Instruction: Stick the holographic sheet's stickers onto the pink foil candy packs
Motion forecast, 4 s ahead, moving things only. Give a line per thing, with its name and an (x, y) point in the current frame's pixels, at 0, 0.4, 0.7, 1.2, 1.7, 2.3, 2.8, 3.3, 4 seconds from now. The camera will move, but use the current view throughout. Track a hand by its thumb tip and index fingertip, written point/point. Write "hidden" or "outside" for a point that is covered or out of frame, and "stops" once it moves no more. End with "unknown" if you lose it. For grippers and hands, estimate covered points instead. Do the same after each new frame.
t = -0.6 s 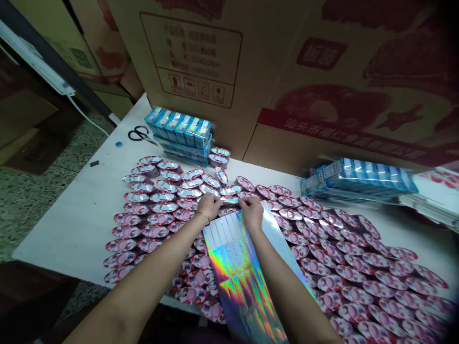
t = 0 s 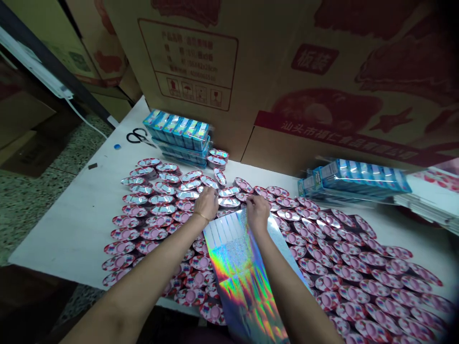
holographic sticker strip: hidden hidden hidden hidden (233, 214) (185, 206) stops
left hand: (221, 200)/(219, 196) (233, 217)/(230, 216) (232, 216)/(229, 216) (232, 216)/(229, 216) (219, 211)/(225, 217) (175, 203)/(176, 207) (175, 202)/(175, 200) (227, 221)/(223, 213) (243, 218)/(238, 212)
right hand: (250, 200)/(247, 198) (241, 216)/(236, 210) (246, 224)/(242, 220) (242, 221)/(237, 218) (246, 211)/(245, 215) (194, 208)/(194, 212) (195, 207)/(194, 207) (257, 211)/(251, 206) (249, 217)/(246, 207)

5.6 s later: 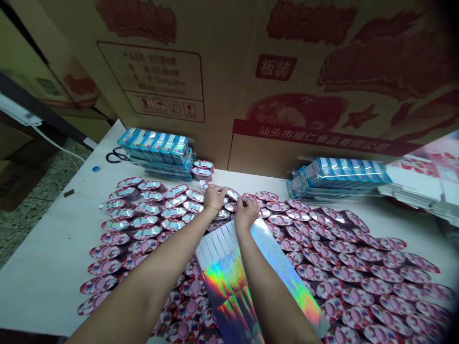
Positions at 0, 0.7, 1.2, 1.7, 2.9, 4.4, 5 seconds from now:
holographic sticker sheet: (242, 285) (242, 285) (255, 287) (255, 290) (247, 293) (262, 294) (266, 297)
holographic sticker strip: hidden hidden hidden (244, 218) (236, 206) stops
left hand: (226, 189)/(226, 191) (222, 186)/(223, 186) (241, 221)/(237, 220) (239, 219)/(239, 222) (227, 207)/(228, 210) (246, 226)/(242, 221) (246, 223)/(245, 224)
right hand: (242, 197)/(240, 199) (240, 198)/(235, 199) (250, 214)/(243, 208) (249, 228)/(243, 224) (248, 205)/(247, 209) (262, 216)/(254, 210) (261, 230)/(258, 229)

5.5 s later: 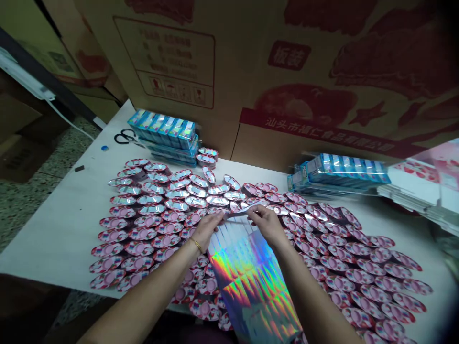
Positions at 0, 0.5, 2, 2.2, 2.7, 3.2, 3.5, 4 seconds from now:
holographic sticker sheet: (250, 275) (254, 272) (258, 273) (256, 271) (260, 270) (260, 273) (260, 274) (264, 270)
holographic sticker strip: (236, 214) (197, 221) stops
left hand: (221, 212)/(227, 218) (189, 225)/(190, 229) (244, 216)/(240, 210) (244, 213)/(241, 209) (243, 210)/(242, 211) (244, 211)/(242, 212) (244, 211)/(242, 212) (246, 195)/(250, 200)
right hand: (248, 211)/(248, 215) (205, 215)/(206, 219) (258, 208)/(252, 201) (253, 209)/(247, 200) (256, 208)/(251, 202) (259, 213)/(251, 206) (258, 215)/(253, 212) (275, 199)/(273, 203)

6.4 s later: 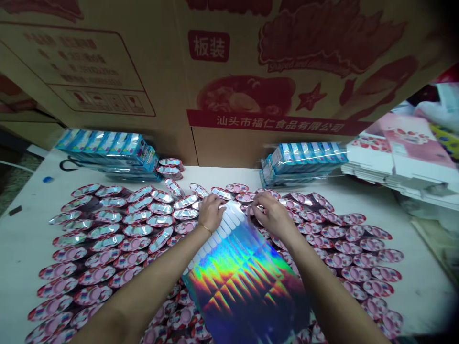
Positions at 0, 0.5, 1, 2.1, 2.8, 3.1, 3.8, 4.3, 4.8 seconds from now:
holographic sticker sheet: (240, 275) (240, 270) (240, 270) (240, 270) (205, 312) outside hidden hidden outside
left hand: (227, 206)/(227, 204) (233, 193)/(230, 196) (233, 193)/(231, 191) (210, 205)/(213, 196) (150, 289)/(146, 257) outside/(10, 309) unknown
right hand: (254, 206)/(251, 209) (252, 199)/(253, 203) (248, 191)/(251, 195) (254, 201)/(248, 198) (245, 248)/(253, 238) outside/(210, 283) unknown

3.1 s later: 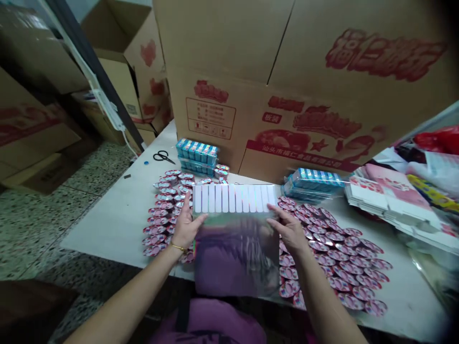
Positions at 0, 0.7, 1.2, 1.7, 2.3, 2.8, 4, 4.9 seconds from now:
holographic sticker sheet: (237, 239) (191, 267) (160, 308) (200, 256) (223, 231) (211, 237) (209, 234) (216, 238)
holographic sticker strip: hidden hidden hidden hidden hidden (177, 221) (149, 210) (153, 195)
left hand: (207, 213)/(196, 195) (152, 260)/(162, 255) (131, 312)/(145, 306) (167, 229)/(170, 236) (191, 220)/(193, 225) (186, 221)/(187, 223) (149, 211)/(151, 212) (187, 226)/(186, 222)
right hand: (268, 218)/(269, 204) (231, 259)/(232, 247) (184, 314)/(180, 306) (233, 223)/(233, 227) (193, 225)/(188, 221) (192, 224)/(191, 227) (161, 211)/(162, 215) (192, 218)/(190, 215)

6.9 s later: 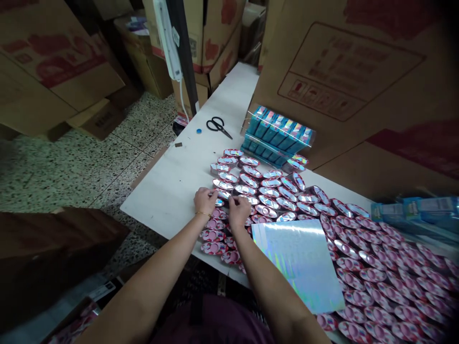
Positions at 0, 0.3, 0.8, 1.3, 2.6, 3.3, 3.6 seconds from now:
holographic sticker strip: hidden hidden hidden hidden (274, 236) (278, 212) (271, 210)
left hand: (217, 192)/(216, 194) (217, 190)/(216, 191) (215, 189)/(212, 184) (257, 220)/(254, 212) (266, 221)/(263, 222) (268, 205)/(266, 209) (262, 206)/(260, 208)
right hand: (232, 197)/(231, 200) (232, 197)/(231, 199) (239, 202)/(234, 196) (288, 218)/(282, 212) (282, 234)/(277, 236) (290, 218)/(288, 222) (282, 213)/(281, 218)

